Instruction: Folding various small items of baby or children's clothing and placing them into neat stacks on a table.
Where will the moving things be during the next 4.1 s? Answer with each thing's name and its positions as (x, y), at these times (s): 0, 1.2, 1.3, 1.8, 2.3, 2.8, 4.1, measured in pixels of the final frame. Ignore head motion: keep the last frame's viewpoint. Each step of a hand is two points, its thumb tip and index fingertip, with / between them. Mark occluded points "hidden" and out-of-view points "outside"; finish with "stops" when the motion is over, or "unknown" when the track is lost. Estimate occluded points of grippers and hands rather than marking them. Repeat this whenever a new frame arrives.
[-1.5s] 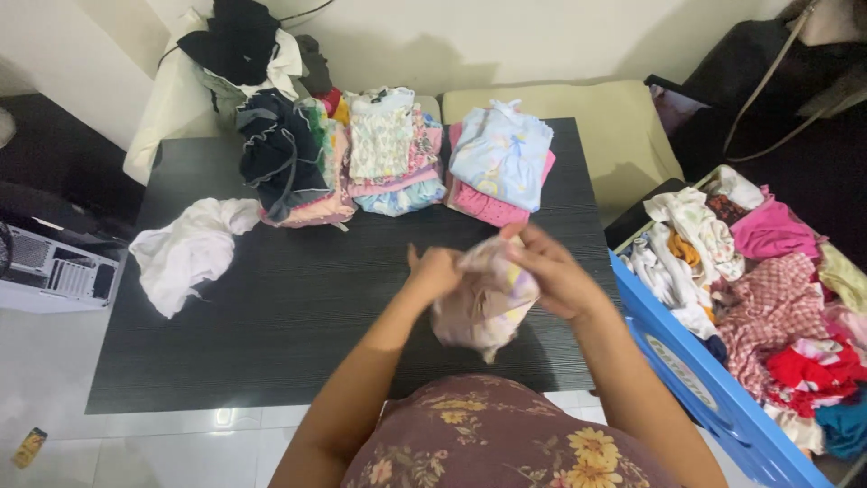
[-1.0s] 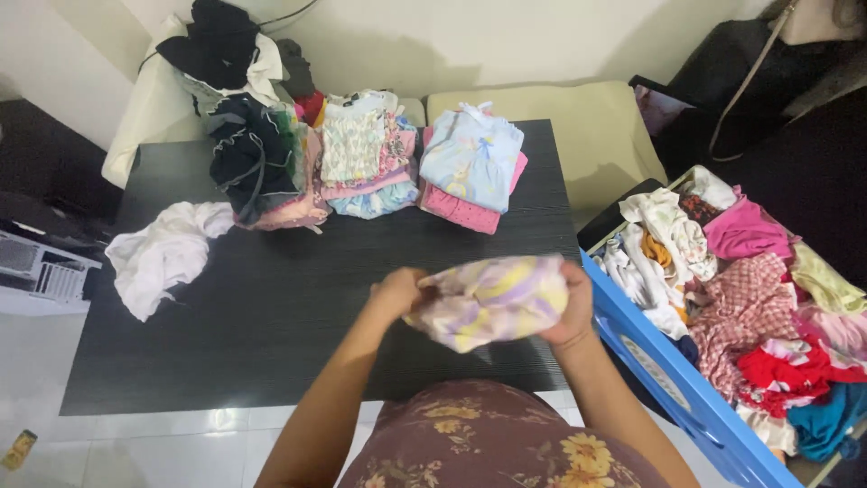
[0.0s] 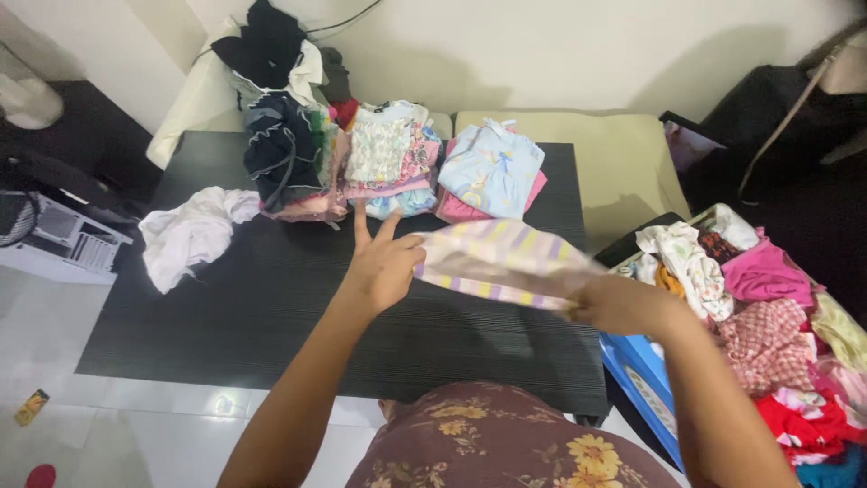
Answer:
pastel striped baby shirt: (501, 264) (497, 219) (488, 232) (517, 279) (542, 264) (487, 274) (501, 325)
left hand: (409, 268)/(419, 264) (381, 207)/(379, 200) (365, 200)/(366, 191) (357, 206)/(381, 201) (376, 216)/(382, 221) (400, 364)/(414, 346) (483, 278)/(475, 273)
right hand: (564, 316)/(547, 289) (641, 242)/(635, 225) (666, 233)/(661, 216) (698, 250)/(701, 249) (761, 250)/(762, 258) (676, 250)/(678, 234) (584, 304)/(595, 307)

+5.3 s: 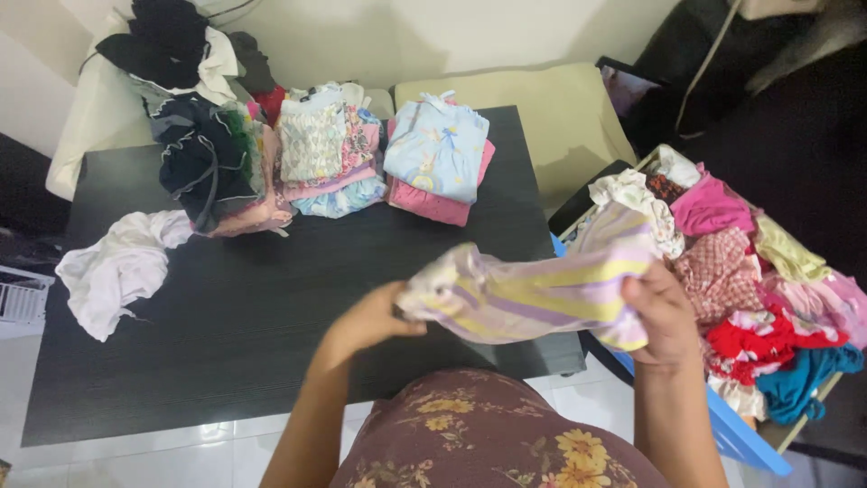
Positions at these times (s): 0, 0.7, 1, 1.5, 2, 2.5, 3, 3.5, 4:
pastel striped baby shirt: (535, 296) (626, 306) (535, 248) (487, 269) (478, 287) (476, 278) (465, 284) (466, 301) (467, 300)
left hand: (422, 333)/(420, 293) (452, 266)/(447, 248) (408, 186)/(401, 161) (416, 324)/(426, 320) (405, 345)/(410, 326) (405, 321)/(399, 307) (387, 259)/(392, 233) (383, 323)/(387, 305) (437, 328)/(427, 286)
right hand: (631, 283)/(613, 252) (790, 275)/(783, 277) (711, 213)/(721, 216) (599, 326)/(600, 321) (576, 342)/(574, 337) (563, 311)/(561, 306) (532, 240)/(544, 228) (556, 291)/(551, 279) (529, 289)/(549, 284)

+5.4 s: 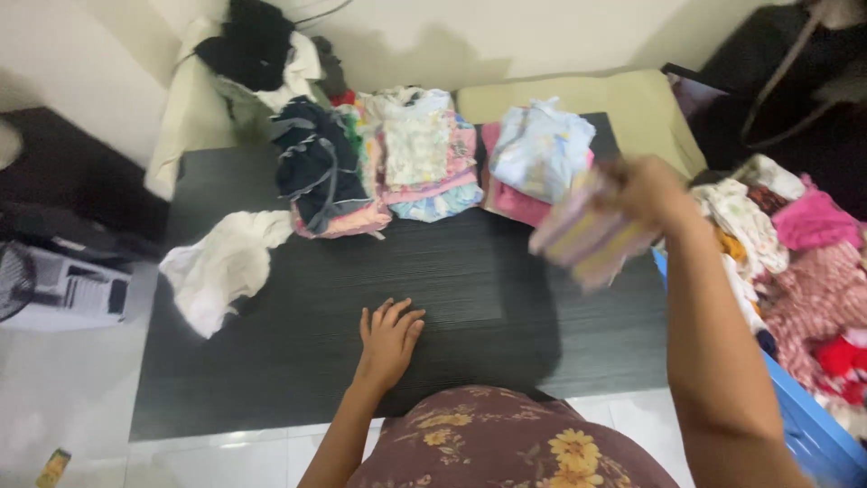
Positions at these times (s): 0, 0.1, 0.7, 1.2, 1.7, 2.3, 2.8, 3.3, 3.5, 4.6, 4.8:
pastel striped baby shirt: (593, 230) (620, 162) (516, 136) stops
red floral strappy top: (843, 363) (843, 363) (843, 363) (857, 335) (847, 227) (584, 280) (574, 284) (518, 291) (507, 286) (551, 304) (523, 280)
left hand: (419, 322)/(421, 315) (423, 321)/(425, 312) (489, 312)/(486, 299) (584, 292)/(587, 275) (721, 251)/(710, 193) (532, 310)/(525, 273) (505, 264)/(501, 263) (497, 275)/(491, 263) (527, 317)/(520, 314) (538, 253)/(542, 253) (406, 259)/(416, 260)
right hand: (597, 200)/(606, 175) (625, 137)/(640, 108) (572, 238)/(578, 203) (801, 329)/(856, 350) outside (669, 305)/(680, 300) (665, 320)/(655, 305) (603, 289)/(596, 297) (574, 309)/(577, 308) (567, 284)/(551, 276) (648, 264)/(629, 248)

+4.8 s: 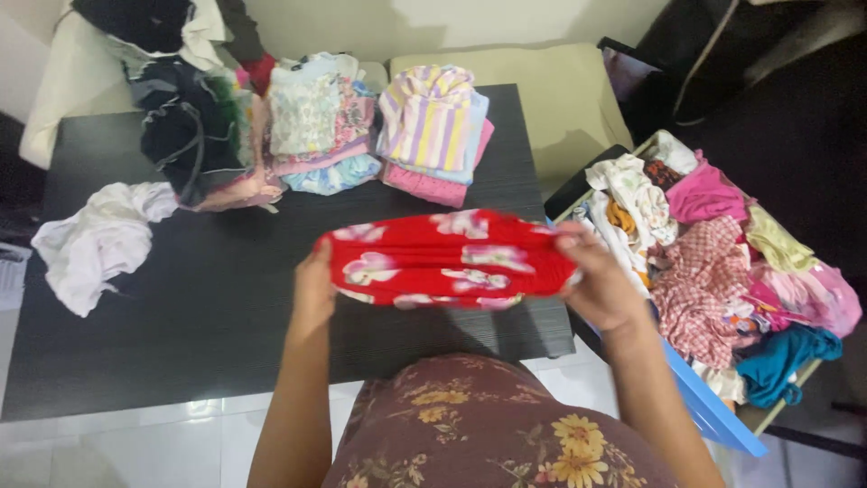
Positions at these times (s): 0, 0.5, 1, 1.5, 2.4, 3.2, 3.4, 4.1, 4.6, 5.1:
red floral strappy top: (450, 260) (486, 268) (533, 198) (561, 192) (475, 169) (438, 242) (443, 262) (460, 291) (490, 237) (452, 298)
left hand: (331, 238)/(344, 240) (499, 247)/(509, 223) (368, 122)/(363, 100) (394, 146)/(394, 136) (298, 133)/(294, 131) (472, 371)/(479, 358) (477, 334)/(490, 318) (388, 245)/(382, 227) (371, 225)/(371, 205) (362, 336)/(373, 327)
right hand: (557, 244)/(543, 228) (522, 245)/(510, 215) (714, 167)/(726, 201) (765, 150)/(721, 155) (656, 110)/(694, 133) (562, 193)/(555, 177) (561, 248)/(556, 239) (530, 267)/(545, 257) (594, 213)/(609, 198) (557, 359)/(556, 344)

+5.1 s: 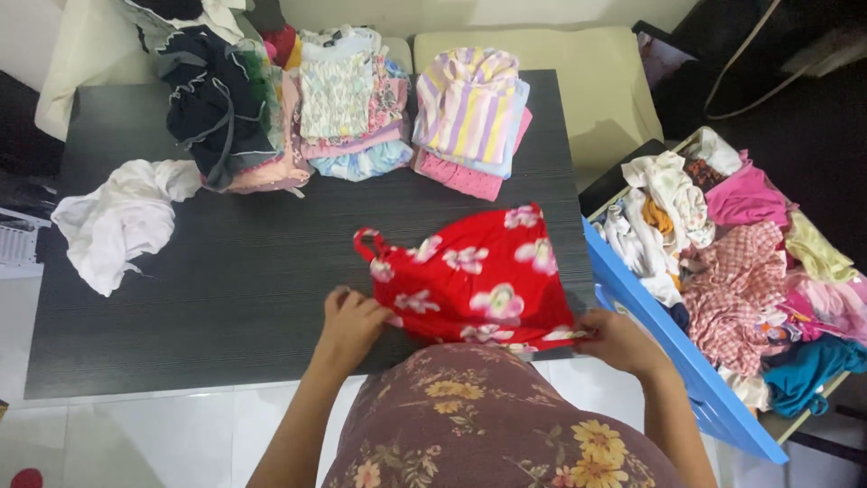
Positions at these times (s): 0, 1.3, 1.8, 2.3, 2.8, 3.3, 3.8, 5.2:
red floral strappy top: (474, 285) (467, 217) (453, 242) (452, 248) (508, 106) (486, 101) (461, 105) (487, 110)
pink gingham top: (736, 291) (736, 291) (736, 291) (736, 291) (736, 291) (736, 291) (736, 291) (706, 214)
left hand: (379, 320)/(390, 311) (487, 244)/(488, 220) (405, 293)/(384, 251) (454, 287)/(408, 239) (500, 92)/(479, 69) (477, 91)/(464, 74) (480, 104)/(457, 63) (524, 151)/(527, 129)
right hand: (575, 348)/(575, 332) (474, 203)/(471, 179) (485, 236)/(498, 217) (465, 248)/(464, 240) (597, 207)/(591, 181) (660, 293)/(647, 285) (722, 315)/(720, 310) (735, 259)/(753, 240)

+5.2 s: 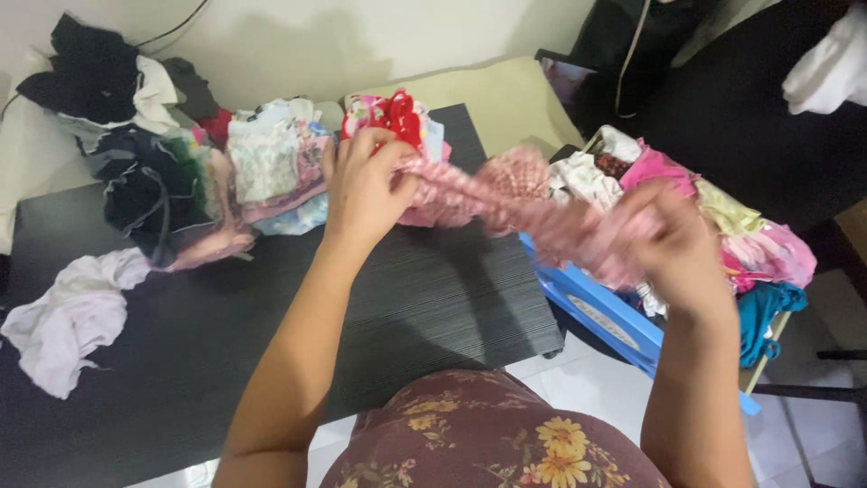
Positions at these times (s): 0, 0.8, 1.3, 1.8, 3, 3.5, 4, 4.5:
pink gingham top: (522, 206) (438, 302) (431, 297) (442, 289) (438, 308) (436, 303) (382, 309) (394, 207)
left hand: (410, 176)/(408, 157) (345, 285)/(343, 273) (344, 262)/(333, 245) (356, 354)/(362, 342) (351, 343)/(360, 331) (424, 347)/(417, 298) (360, 314)/(332, 288) (342, 317)/(352, 312)
right hand: (606, 242)/(617, 223) (481, 301)/(489, 297) (467, 250)/(472, 248) (511, 332)/(499, 305) (512, 321)/(501, 312) (466, 297)/(480, 282) (386, 305)/(386, 298) (401, 196)/(421, 172)

